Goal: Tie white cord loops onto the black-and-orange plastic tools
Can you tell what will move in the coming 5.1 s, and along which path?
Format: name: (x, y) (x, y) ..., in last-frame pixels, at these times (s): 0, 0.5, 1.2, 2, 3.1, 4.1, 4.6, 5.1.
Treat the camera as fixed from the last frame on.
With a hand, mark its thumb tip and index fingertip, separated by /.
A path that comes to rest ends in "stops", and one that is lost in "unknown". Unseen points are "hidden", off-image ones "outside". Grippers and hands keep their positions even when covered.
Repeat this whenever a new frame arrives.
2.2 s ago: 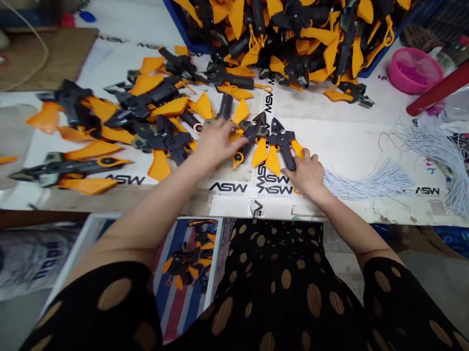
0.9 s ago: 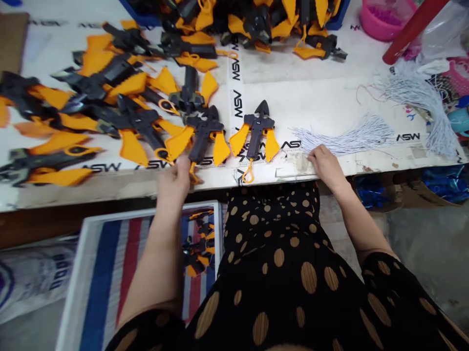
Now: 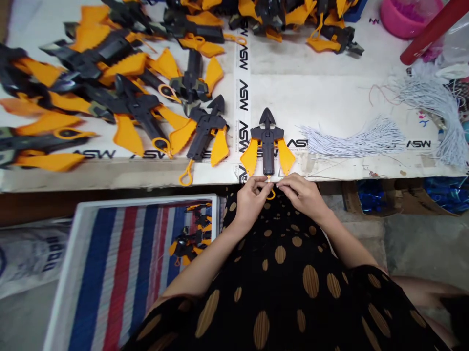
white cord: (278, 182) (275, 182) (268, 181) (256, 185) (252, 174) (235, 184) (248, 176) (251, 180)
left hand: (272, 184)/(266, 181) (267, 187)/(265, 180) (269, 187)/(266, 181) (245, 180)/(245, 182) (251, 176)/(250, 171) (215, 186)/(213, 191) (247, 179)/(248, 177) (249, 182)/(247, 183)
right hand: (282, 187)/(275, 187) (274, 182)/(272, 183) (271, 181)/(269, 180) (269, 182)/(266, 176) (258, 171)/(259, 172) (256, 177)/(251, 171) (246, 178)/(247, 177) (248, 179)/(250, 184)

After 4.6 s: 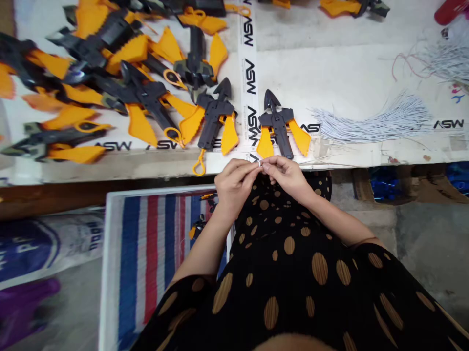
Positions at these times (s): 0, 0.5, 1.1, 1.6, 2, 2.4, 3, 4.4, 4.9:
white cord: (260, 164) (264, 168) (268, 167) (270, 171) (268, 171) (267, 171) (268, 169) (292, 177) (291, 158)
left hand: (259, 167)/(260, 165) (262, 169)/(259, 171) (269, 171)/(266, 173) (267, 173)/(266, 176) (266, 172)/(266, 173) (262, 173)/(261, 173) (265, 172)/(265, 174) (291, 158)/(294, 151) (294, 157)/(297, 156)
right hand: (259, 166)/(259, 165) (261, 166)/(263, 172) (265, 173)/(269, 174) (272, 175)/(272, 176) (270, 174)/(271, 174) (268, 174)/(268, 172) (266, 170)/(269, 174) (303, 179)/(295, 178) (270, 189)/(265, 189)

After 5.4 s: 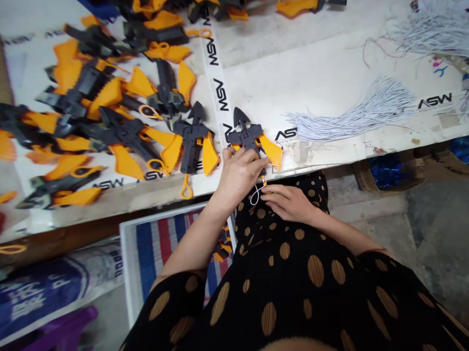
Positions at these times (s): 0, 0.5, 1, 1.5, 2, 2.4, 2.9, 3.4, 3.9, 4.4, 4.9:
white cord: (256, 194) (264, 194) (269, 195) (279, 190) (285, 173) (271, 177) (272, 177) (271, 184) (270, 183) (268, 190) (266, 183)
left hand: (266, 164)/(269, 162) (268, 165)/(272, 166) (272, 165)/(273, 167) (278, 157)/(283, 140) (281, 166)/(287, 153) (265, 171)/(272, 180) (272, 185)/(271, 183) (272, 182)/(267, 186) (266, 183)/(268, 186) (266, 192)/(264, 194) (262, 188)/(264, 189)
right hand: (268, 203)/(260, 199) (289, 181)/(280, 176) (290, 173)/(283, 169) (291, 159)/(290, 160) (295, 162)/(295, 162) (275, 178)/(276, 177) (269, 180)/(274, 183) (270, 184)/(273, 186) (273, 183)/(275, 186) (269, 192)/(272, 193) (269, 185)/(270, 187)

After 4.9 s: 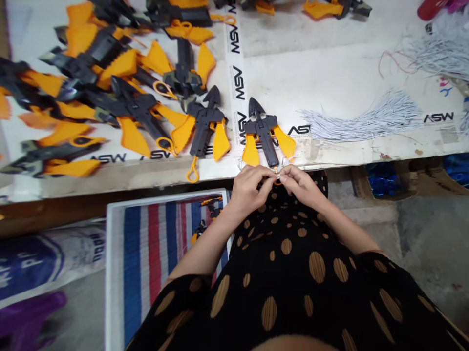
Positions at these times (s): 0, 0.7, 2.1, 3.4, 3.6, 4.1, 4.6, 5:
black-and-orange plastic tool: (264, 133) (264, 132) hidden (199, 234) stops
black-and-orange plastic tool: (204, 121) (204, 121) (204, 121) (282, 137) stops
right hand: (280, 177)/(280, 180) (282, 176)/(286, 181) (329, 142)/(325, 143) (294, 177)/(292, 177) (293, 175)/(290, 175) (292, 174)/(289, 174) (291, 174)/(290, 174) (291, 174)/(286, 173)

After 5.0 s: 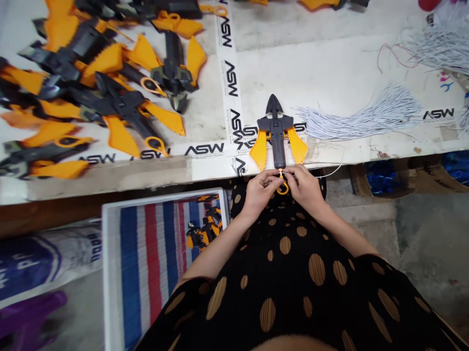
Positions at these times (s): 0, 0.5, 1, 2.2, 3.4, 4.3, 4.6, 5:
black-and-orange plastic tool: (276, 132) (276, 132) (271, 132) (273, 130) (263, 134) stops
white cord: (327, 175) (322, 173) (256, 178) (251, 165) (257, 174) (261, 175) (258, 181) (256, 176)
left hand: (284, 180)/(280, 174) (277, 173)/(278, 178) (248, 181)/(251, 185) (256, 171)/(257, 172) (255, 179)/(254, 178) (256, 177)/(258, 182) (254, 181)/(255, 185) (252, 178)/(254, 179)
right hand: (287, 174)/(282, 172) (279, 175)/(277, 166) (265, 182)/(256, 175) (262, 170)/(261, 166) (253, 176)/(258, 177) (259, 177)/(262, 178) (259, 183)/(260, 184) (257, 178)/(259, 179)

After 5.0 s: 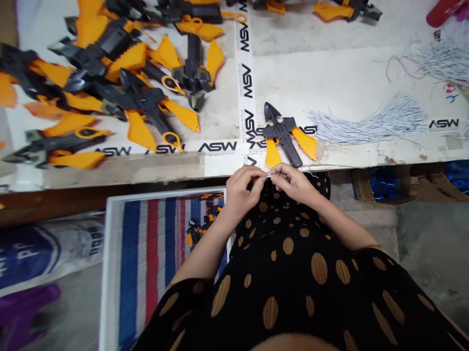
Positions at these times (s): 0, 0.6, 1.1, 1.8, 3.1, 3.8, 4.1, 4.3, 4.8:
white cord: (268, 175) (269, 174) (276, 179) (294, 174) (296, 184) (300, 181) (299, 182) (301, 179) (340, 164)
left hand: (264, 177)/(266, 178) (266, 177)/(267, 177) (271, 171)/(269, 160) (300, 159)/(302, 150) (297, 156)/(295, 161) (300, 159)/(295, 163) (303, 159)/(299, 162) (306, 157)/(304, 155) (304, 147)/(309, 137)
right hand: (269, 177)/(270, 178) (271, 176)/(272, 178) (310, 171)/(305, 164) (295, 184)/(287, 183) (313, 180)/(301, 171) (317, 171)/(307, 163) (318, 169)/(308, 159) (312, 162)/(308, 155) (388, 148)/(380, 152)

